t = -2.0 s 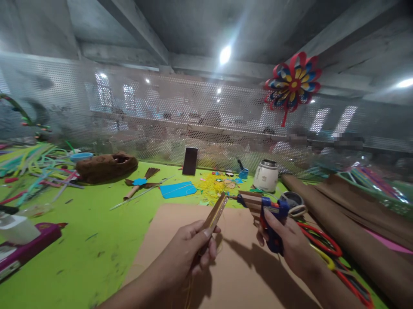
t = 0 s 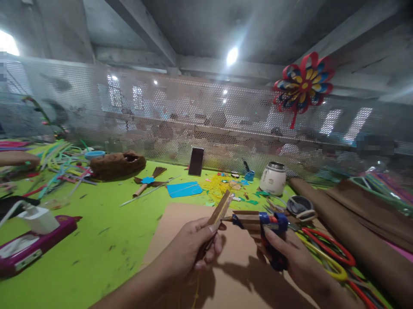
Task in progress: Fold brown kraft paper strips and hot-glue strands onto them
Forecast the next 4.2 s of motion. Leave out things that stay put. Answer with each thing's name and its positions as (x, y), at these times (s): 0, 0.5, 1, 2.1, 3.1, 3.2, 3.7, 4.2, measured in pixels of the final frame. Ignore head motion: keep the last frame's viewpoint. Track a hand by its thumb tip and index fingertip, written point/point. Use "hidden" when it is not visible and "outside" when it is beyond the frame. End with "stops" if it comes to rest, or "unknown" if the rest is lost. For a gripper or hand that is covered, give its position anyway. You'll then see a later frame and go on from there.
folded brown paper strip: (216, 220) (216, 222) (216, 222) (214, 223) (227, 238) (228, 238) (224, 254) (230, 252)
blue hot glue gun: (269, 228) (268, 230) (267, 230) (242, 225) (241, 214) stops
thin yellow strand: (197, 288) (198, 290) (197, 290) (192, 301) (198, 301) (198, 302) (197, 306) outside
left hand: (222, 225)/(224, 231) (225, 226)/(225, 232) (222, 227)/(225, 230) (215, 230)/(223, 233) (229, 255)/(229, 256) (227, 248)/(225, 257) (234, 246)/(237, 266) (237, 255)/(240, 264)
right hand: (266, 232)/(267, 249) (263, 231)/(267, 251) (262, 233)/(268, 253) (256, 233)/(248, 217) (237, 220)/(236, 201) (237, 221)/(236, 202) (228, 233)/(225, 213) (233, 226)/(226, 216)

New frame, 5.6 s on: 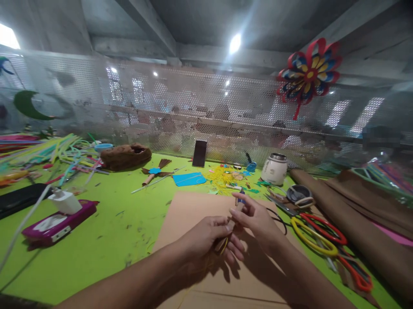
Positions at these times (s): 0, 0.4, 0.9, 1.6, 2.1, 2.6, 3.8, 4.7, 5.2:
folded brown paper strip: (230, 226) (230, 238) (226, 239) (220, 218) (213, 210) (209, 207) (204, 204) (203, 211) (204, 216)
blue hot glue gun: (241, 198) (241, 198) (241, 198) (241, 198) (241, 198) (241, 198) (241, 198) (252, 205) (258, 214)
thin yellow strand: (223, 247) (225, 262) (217, 266) (208, 260) (207, 255) (205, 255) (196, 245) (199, 251) (199, 254)
left hand: (238, 227)/(239, 237) (235, 226)/(242, 235) (232, 221)/(240, 238) (222, 203)/(226, 208) (214, 194)/(218, 200) (210, 192)/(214, 195) (205, 189)/(210, 192) (204, 196)/(210, 202) (205, 198)/(211, 204)

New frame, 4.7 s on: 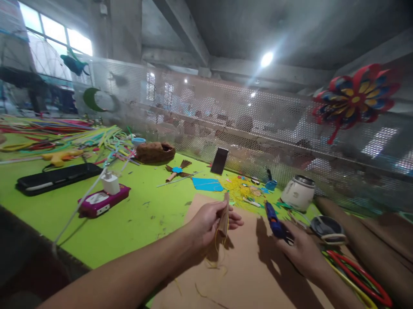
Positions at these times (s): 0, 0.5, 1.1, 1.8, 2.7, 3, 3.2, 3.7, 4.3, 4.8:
folded brown paper strip: (225, 217) (225, 223) (226, 231) (225, 233) stops
blue hot glue gun: (276, 224) (283, 234) (274, 236) (275, 238) (277, 241) (279, 239) (279, 241) stops
thin yellow strand: (217, 256) (217, 259) (219, 264) stops
left hand: (226, 203)/(233, 210) (228, 205)/(234, 213) (235, 213)/(239, 224) (234, 218)/(237, 224) stops
right hand: (277, 234)/(273, 228) (286, 240)/(273, 248) (275, 245)/(271, 260) (274, 248)/(276, 269) (275, 250)/(279, 274) (277, 247)/(278, 267) (278, 250)/(279, 270) (280, 249)/(280, 270) (276, 252)/(276, 274) (280, 248)/(274, 265)

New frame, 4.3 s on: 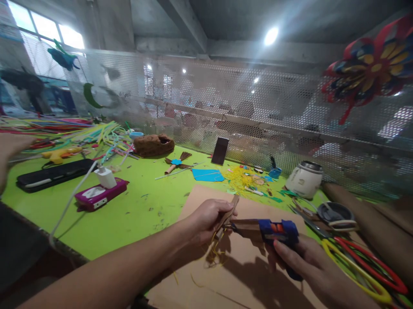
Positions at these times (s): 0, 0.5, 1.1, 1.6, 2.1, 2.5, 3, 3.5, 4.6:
folded brown paper strip: (224, 226) (224, 226) (225, 224) (226, 223) (227, 220) (227, 220) (227, 218) (228, 215) (228, 215)
blue hot glue gun: (276, 234) (279, 232) (278, 235) (276, 237) (282, 234) (281, 233) (278, 239) (287, 236) (280, 238)
left hand: (233, 207)/(235, 215) (234, 207)/(236, 214) (233, 205)/(237, 212) (233, 205)/(238, 213) (234, 204)/(238, 212) (237, 204)/(237, 211) (232, 201)/(236, 210) (237, 199)/(237, 210) (235, 198)/(236, 208)
right hand: (275, 242)/(275, 264) (279, 238)/(273, 255) (278, 243)/(268, 250) (276, 248)/(272, 262) (280, 242)/(281, 265) (280, 241)/(280, 261) (276, 248)/(276, 268) (283, 242)/(283, 271) (276, 246)/(276, 269)

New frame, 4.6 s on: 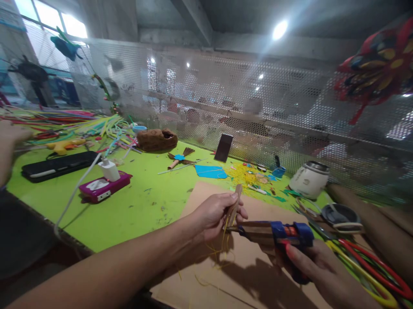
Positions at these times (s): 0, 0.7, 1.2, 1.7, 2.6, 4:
folded brown paper strip: (232, 212) (230, 198) (234, 195) (236, 196) (235, 206) (231, 196)
blue hot glue gun: (287, 238) (306, 214) (263, 214) (268, 218) stops
thin yellow strand: (221, 249) (224, 249) (222, 250) (228, 253) (230, 258) (223, 258)
left hand: (240, 196)/(241, 205) (231, 182)/(233, 189) (236, 185)/(236, 188) (238, 186)/(239, 188) (238, 196)/(240, 201) (234, 191)/(234, 195)
right hand: (284, 246)/(282, 268) (297, 219)/(292, 220) (271, 222)/(266, 215) (242, 237)/(242, 248) (238, 242)/(243, 254) (234, 217)/(233, 227)

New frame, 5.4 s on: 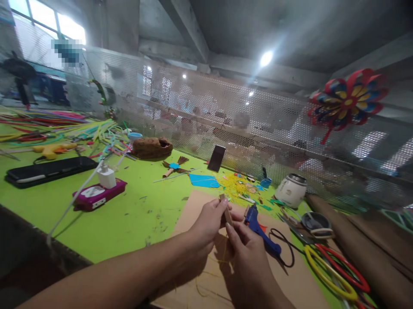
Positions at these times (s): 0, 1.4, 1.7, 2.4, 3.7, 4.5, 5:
folded brown paper strip: (227, 215) (228, 213) (230, 210) (234, 206) (236, 208) (252, 198) (252, 196)
thin yellow strand: (218, 262) (218, 262) (218, 261) (220, 259) (218, 263) (221, 249) (226, 229)
left hand: (227, 199)/(229, 207) (228, 194)/(234, 200) (230, 196)/(236, 201) (240, 210)/(242, 216) (226, 191)/(242, 209) (220, 184)/(214, 181) (245, 186)/(245, 183)

